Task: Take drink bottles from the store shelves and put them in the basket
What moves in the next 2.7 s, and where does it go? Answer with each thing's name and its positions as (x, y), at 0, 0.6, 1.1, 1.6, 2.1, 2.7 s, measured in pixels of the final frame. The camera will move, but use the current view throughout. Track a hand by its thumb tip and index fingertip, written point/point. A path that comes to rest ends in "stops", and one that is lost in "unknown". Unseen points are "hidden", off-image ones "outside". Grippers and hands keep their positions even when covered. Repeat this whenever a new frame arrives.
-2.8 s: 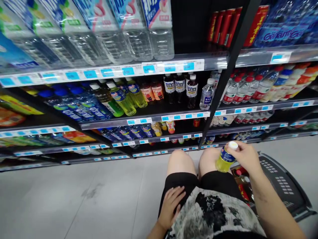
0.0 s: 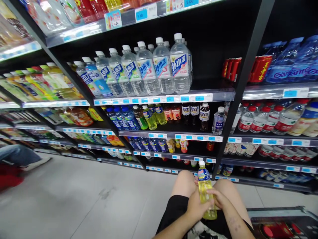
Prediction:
yellow drink bottle with blue label and white cap: (206, 191) (181, 144) (168, 121) (163, 119) (157, 118) (157, 117)
right hand: (206, 190)/(197, 177) (206, 179)/(197, 176) (205, 179)/(196, 175) (205, 179)/(196, 175) (205, 185)/(196, 176) (206, 185)/(197, 176)

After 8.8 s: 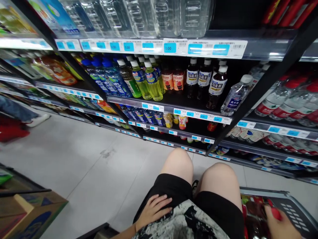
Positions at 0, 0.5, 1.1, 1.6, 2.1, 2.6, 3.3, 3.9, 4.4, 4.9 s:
red herbal tea bottle with yellow lettering: (274, 212) (220, 145) (208, 148) (217, 150) (204, 136) (206, 145) (201, 143) (206, 144) (200, 146) (198, 133)
left hand: (164, 213)/(171, 209) (163, 213)/(172, 208) (198, 156)/(200, 141) (208, 154)/(207, 144) (208, 147)/(205, 144) (208, 153)/(212, 149) (201, 142)/(203, 139) (204, 138)/(205, 139) (206, 142)/(202, 142) (202, 127)/(195, 126)
right hand: (264, 207)/(271, 209) (241, 152)/(239, 152) (217, 149)/(218, 148) (228, 152)/(228, 148) (201, 152)/(206, 146) (204, 156)/(206, 148) (200, 158)/(207, 150) (200, 156)/(205, 152) (199, 160)/(204, 155) (198, 157)/(203, 157)

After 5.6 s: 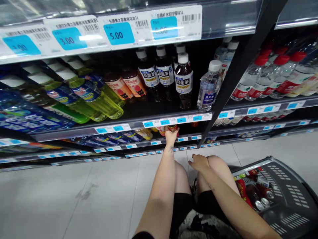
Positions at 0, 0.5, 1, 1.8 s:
left hand: (178, 128)/(171, 123) (179, 131)/(173, 130) (176, 132)/(174, 127) (164, 123)/(170, 118)

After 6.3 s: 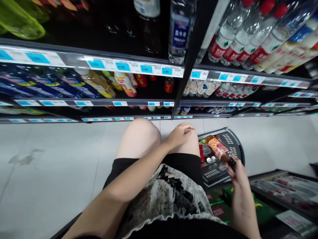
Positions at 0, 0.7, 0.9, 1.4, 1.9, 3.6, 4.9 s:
brown tea bottle with peach-colored label: (219, 150) (146, 127) (149, 117) (160, 112) (161, 112) (151, 118) outside
left hand: (190, 130)/(195, 130) (134, 119)/(156, 122) (138, 116)/(159, 115) (151, 110)/(161, 113) (165, 124)/(164, 115) (162, 127)/(156, 116) (67, 25)/outside
right hand: (231, 157)/(227, 154) (174, 110)/(171, 117) (175, 102)/(173, 111) (165, 111)/(169, 105) (161, 115)/(168, 107) (165, 108)/(159, 109) unknown

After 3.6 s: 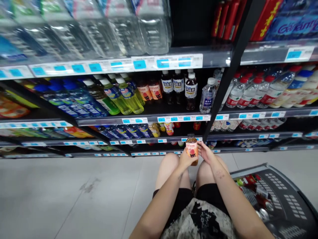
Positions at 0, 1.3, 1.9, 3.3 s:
brown tea bottle with peach-colored label: (192, 149) (148, 99) (147, 99) (142, 96)
left hand: (199, 157)/(193, 148) (157, 106)/(145, 100) (163, 109)/(155, 106) (158, 112)/(152, 107)

